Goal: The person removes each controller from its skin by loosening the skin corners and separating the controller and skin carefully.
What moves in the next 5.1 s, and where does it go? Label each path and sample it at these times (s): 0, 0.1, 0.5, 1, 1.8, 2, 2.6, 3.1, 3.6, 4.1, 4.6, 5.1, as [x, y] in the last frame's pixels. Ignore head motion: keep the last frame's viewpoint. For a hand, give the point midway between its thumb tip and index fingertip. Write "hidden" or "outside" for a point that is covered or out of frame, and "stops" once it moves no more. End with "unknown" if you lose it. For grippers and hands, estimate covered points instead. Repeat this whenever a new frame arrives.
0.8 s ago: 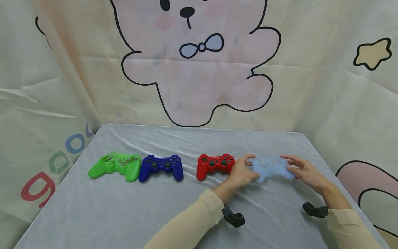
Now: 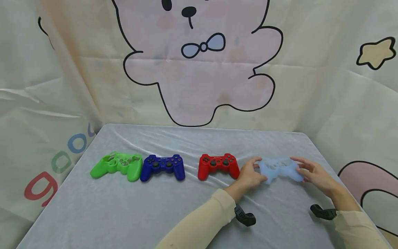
light blue silicone controller skin: [279, 169] [280, 169] [280, 172] [282, 173] [281, 173] [280, 171] [282, 173] [289, 177] stops
left hand: [269, 169] [269, 170] [268, 172] [267, 173] [267, 172] [268, 172] [266, 170] [266, 172] [261, 170] [247, 164] [228, 158] [207, 157]
right hand: [297, 164] [297, 165] [296, 169] [298, 171] [298, 171] [299, 171] [302, 166] [298, 163] [285, 163] [268, 163] [255, 164] [246, 166]

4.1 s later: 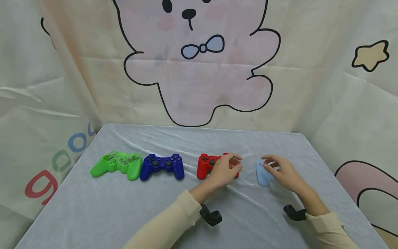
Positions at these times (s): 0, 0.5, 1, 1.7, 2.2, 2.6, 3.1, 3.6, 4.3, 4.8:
red game controller: [214, 163] [214, 163] [214, 163] [218, 163] [218, 163] [219, 164] [222, 163] [229, 165] [234, 171] [233, 170]
left hand: [246, 163] [227, 157] [206, 156] [202, 160] [204, 164] [204, 165] [208, 164] [215, 166] [220, 171] [219, 171]
right hand: [266, 162] [253, 163] [245, 165] [237, 163] [235, 163] [235, 163] [238, 162] [247, 165] [251, 171] [251, 171]

